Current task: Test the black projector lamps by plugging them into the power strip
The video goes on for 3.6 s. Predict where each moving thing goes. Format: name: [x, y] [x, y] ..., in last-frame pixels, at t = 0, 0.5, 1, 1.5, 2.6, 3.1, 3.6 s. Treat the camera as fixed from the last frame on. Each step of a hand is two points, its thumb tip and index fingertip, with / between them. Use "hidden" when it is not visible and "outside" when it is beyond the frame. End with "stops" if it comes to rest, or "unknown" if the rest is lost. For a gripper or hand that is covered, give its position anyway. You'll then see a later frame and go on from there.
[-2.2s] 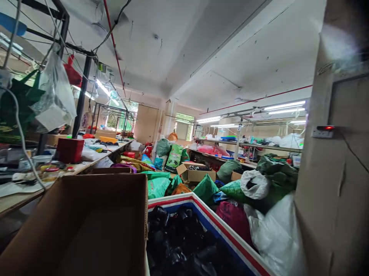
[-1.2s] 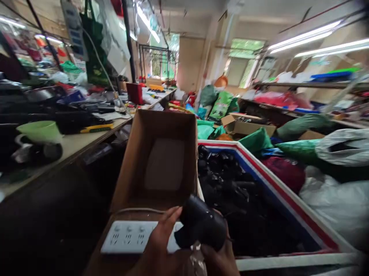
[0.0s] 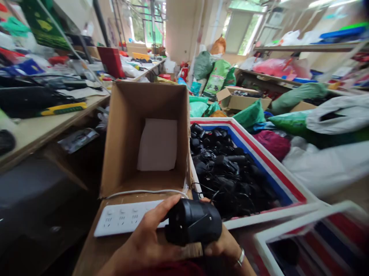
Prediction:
black projector lamp: [193, 222] [288, 242] [290, 255] hidden hidden hidden hidden
black projector lamp: hidden hidden hidden [220, 185] [194, 198] [193, 212] [189, 214]
left hand: [186, 253]/[182, 198] [197, 249]/[194, 203] [174, 215]/[170, 200] [167, 215]/[165, 204] [183, 220]/[186, 194] [181, 224]/[179, 203] [175, 224]/[174, 206]
right hand: [211, 259]/[203, 201] [304, 261]/[299, 241] [305, 264]/outside [221, 181]/[220, 180] [212, 222]/[215, 173] [191, 233]/[196, 193] [190, 231]/[196, 199]

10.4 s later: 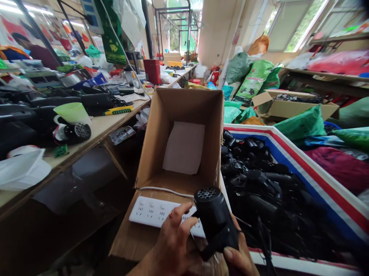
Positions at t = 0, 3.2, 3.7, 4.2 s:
black projector lamp: [214, 219] outside stops
black projector lamp: hidden [310, 199] [266, 177] [286, 202]
left hand: [203, 245]/[195, 221] [211, 231]/[207, 219] unknown
right hand: [231, 249]/[222, 207] outside [256, 182]/[258, 167] [311, 195]/[294, 188]

